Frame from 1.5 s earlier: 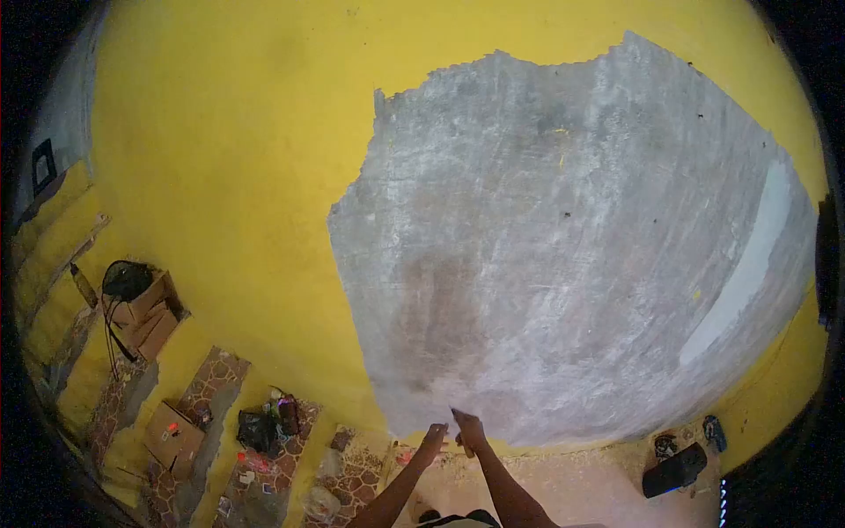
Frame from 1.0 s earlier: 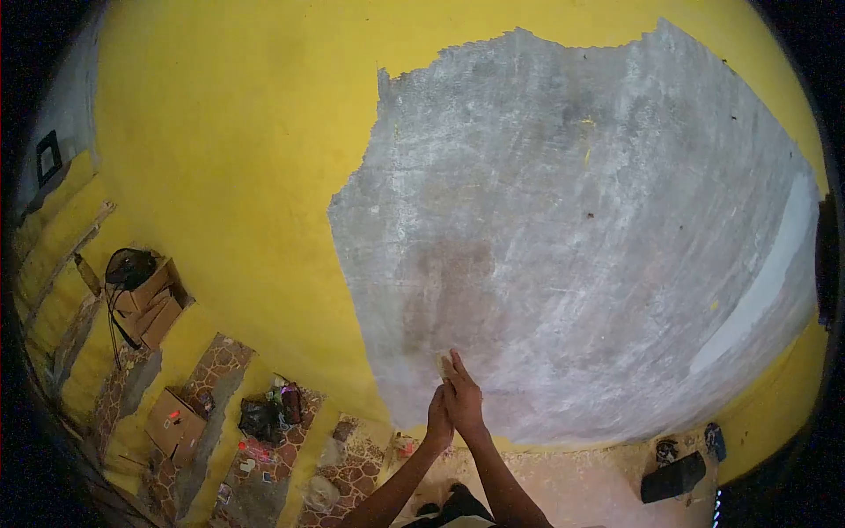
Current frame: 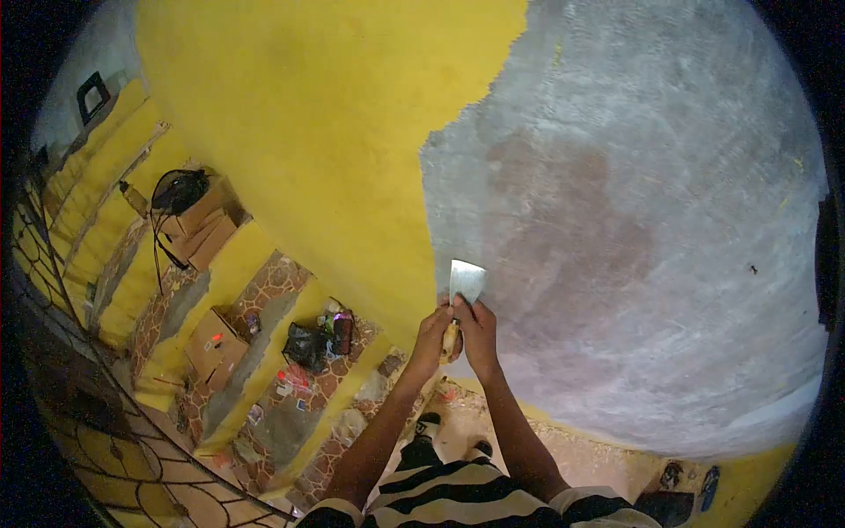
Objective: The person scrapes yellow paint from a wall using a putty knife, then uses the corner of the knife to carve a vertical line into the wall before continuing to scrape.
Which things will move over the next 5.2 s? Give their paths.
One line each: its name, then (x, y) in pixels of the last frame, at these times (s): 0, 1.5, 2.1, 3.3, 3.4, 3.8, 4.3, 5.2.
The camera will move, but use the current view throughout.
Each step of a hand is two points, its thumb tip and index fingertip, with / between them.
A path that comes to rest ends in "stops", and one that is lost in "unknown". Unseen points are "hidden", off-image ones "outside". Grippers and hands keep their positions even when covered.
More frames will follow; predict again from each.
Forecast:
metal putty knife with wooden handle: (459, 304) (432, 201) (427, 192) (419, 196) (414, 201) (415, 196) (419, 197) (403, 219)
left hand: (450, 309)/(460, 323) (412, 211)/(431, 218) (409, 207)/(429, 212) (401, 203)/(424, 221) (402, 205)/(422, 229) (398, 209)/(400, 232) (400, 207)/(425, 215) (396, 235)/(408, 226)
right hand: (458, 302)/(450, 307) (427, 183)/(427, 205) (419, 176)/(415, 201) (407, 178)/(410, 205) (402, 185)/(412, 209) (396, 184)/(408, 190) (400, 185)/(412, 192) (396, 216)/(408, 180)

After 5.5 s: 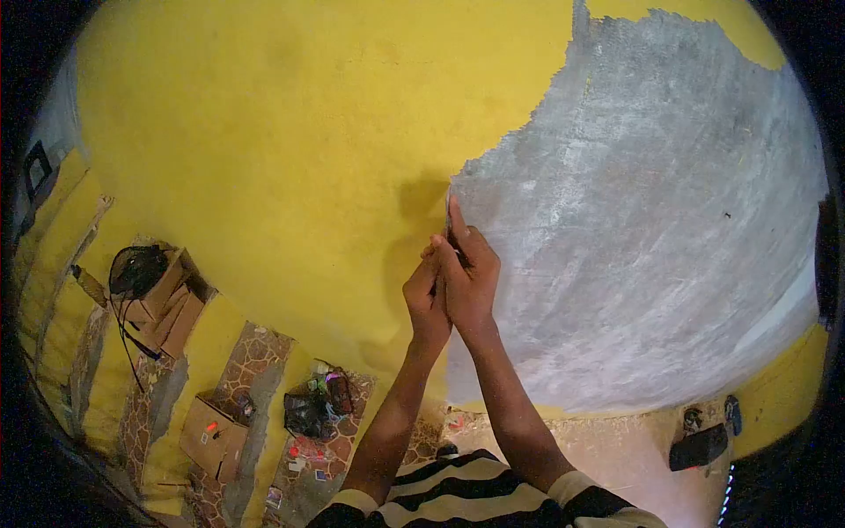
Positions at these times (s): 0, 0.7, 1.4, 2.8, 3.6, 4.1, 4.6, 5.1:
metal putty knife with wooden handle: (450, 240) (448, 229) (437, 220) (449, 194) (442, 156) (442, 109) (446, 136) (442, 229)
left hand: (445, 261)/(447, 246) (446, 252)/(449, 239) (435, 241)/(441, 241) (447, 226)/(450, 221) (438, 192)/(443, 180) (437, 151)/(445, 137) (439, 175)/(446, 165) (432, 249)/(436, 233)
right hand: (434, 243)/(453, 203) (434, 233)/(450, 190) (433, 226)/(444, 186) (436, 203)/(454, 158) (433, 160)/(449, 119) (428, 108)/(452, 72) (435, 136)/(462, 98) (433, 232)/(448, 189)

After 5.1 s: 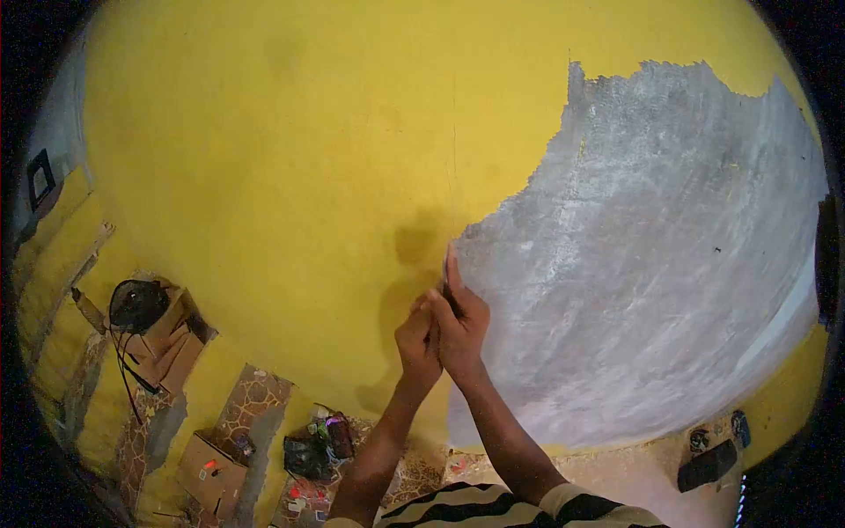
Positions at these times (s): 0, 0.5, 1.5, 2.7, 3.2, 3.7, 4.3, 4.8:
metal putty knife with wooden handle: (445, 290) (447, 286) (441, 225) (445, 268) (447, 213) (450, 154) (445, 118) (445, 111)
left hand: (435, 309)/(439, 293) (443, 310)/(445, 298) (435, 258)/(437, 249) (435, 296)/(441, 289) (444, 251)/(448, 242) (448, 200)/(448, 185) (445, 162)/(454, 151) (451, 162)/(451, 142)
right hand: (437, 293)/(450, 253) (438, 292)/(452, 251) (425, 233)/(448, 189) (437, 276)/(450, 236) (434, 223)/(456, 180) (437, 158)/(455, 120) (431, 118)/(451, 89) (434, 105)/(456, 75)

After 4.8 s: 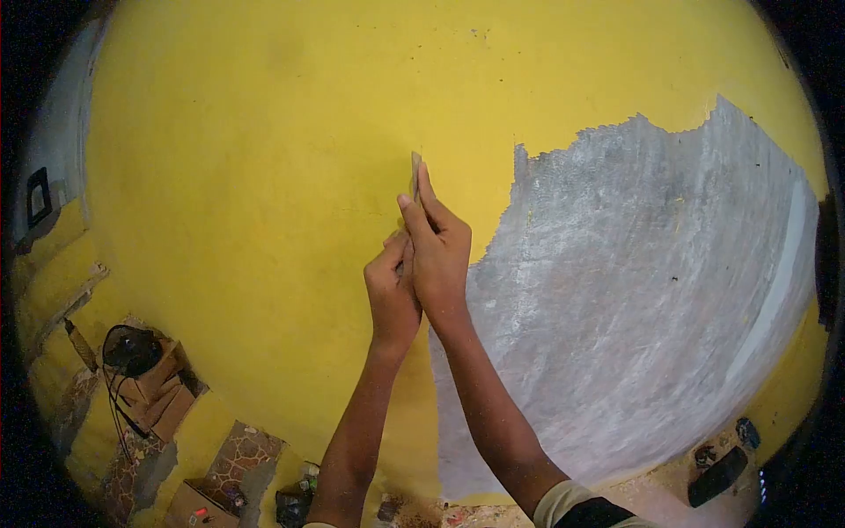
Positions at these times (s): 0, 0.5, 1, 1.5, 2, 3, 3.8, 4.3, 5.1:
metal putty knife with wooden handle: (413, 201) (412, 177) (415, 132) (417, 91) (423, 60) (425, 50) (454, 318) (476, 478) (524, 501)
left hand: (419, 242)/(419, 224) (417, 217)/(419, 198) (414, 172)/(417, 161) (419, 130)/(422, 120) (424, 95)/(429, 91) (429, 83)/(435, 81) (441, 331)/(453, 348) (473, 470)/(484, 473) (518, 505)/(520, 505)
right hand: (405, 197)/(422, 169) (402, 174)/(422, 149) (406, 132)/(423, 112) (412, 94)/(421, 87) (419, 55)/(418, 65) (419, 51)/(425, 53) (449, 327)/(468, 281) (516, 503)/(519, 491) (527, 503)/(514, 502)

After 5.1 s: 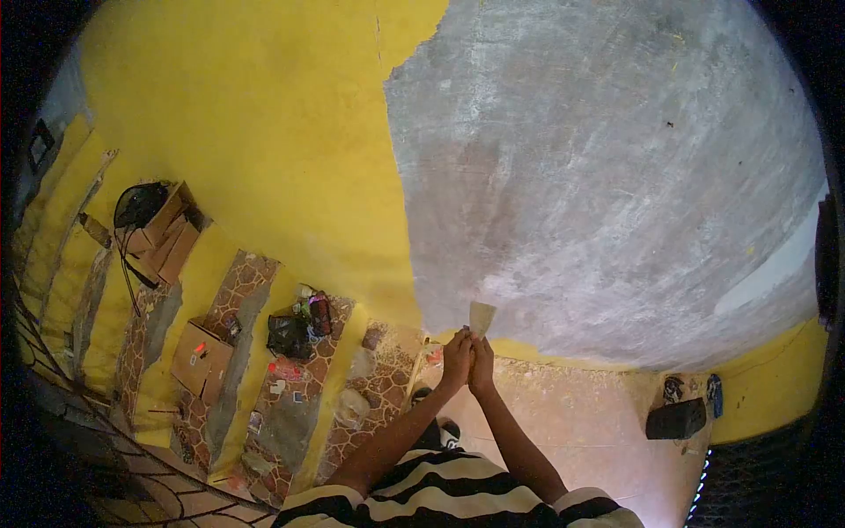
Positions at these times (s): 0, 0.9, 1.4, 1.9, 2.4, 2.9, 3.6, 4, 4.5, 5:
metal putty knife with wooden handle: (478, 333) (403, 150) (391, 123) (388, 116) (387, 114) (389, 120) (415, 155) (411, 147) (390, 97) (394, 100)
left hand: (471, 335)/(474, 336) (382, 182)/(382, 157) (357, 137)/(378, 121) (355, 131)/(375, 115) (353, 125)/(371, 109) (357, 129)/(373, 113) (401, 169)/(401, 148) (396, 163)/(396, 142) (368, 113)/(377, 95) (372, 116)/(382, 97)
right hand: (480, 335)/(469, 331) (398, 155)/(391, 164) (390, 128)/(395, 115) (386, 125)/(392, 108) (381, 125)/(389, 105) (384, 125)/(392, 104) (411, 156)/(410, 142) (407, 149)/(407, 135) (388, 102)/(392, 96) (390, 100)/(392, 98)

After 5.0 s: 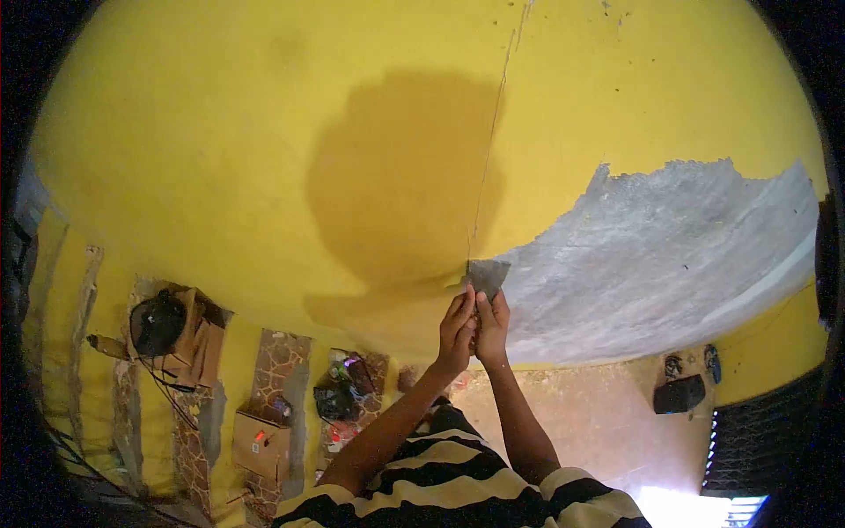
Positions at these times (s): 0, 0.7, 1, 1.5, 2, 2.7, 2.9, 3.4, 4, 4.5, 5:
right hand: (481, 294)/(475, 282) (476, 279)/(471, 279) (480, 287)/(474, 290) (480, 283)/(474, 288) (482, 281)/(475, 283) (480, 284)/(474, 289) (477, 289)/(471, 291) (480, 290)/(474, 293) (485, 288)/(479, 290) (485, 291)/(479, 300) (489, 293)/(482, 296)

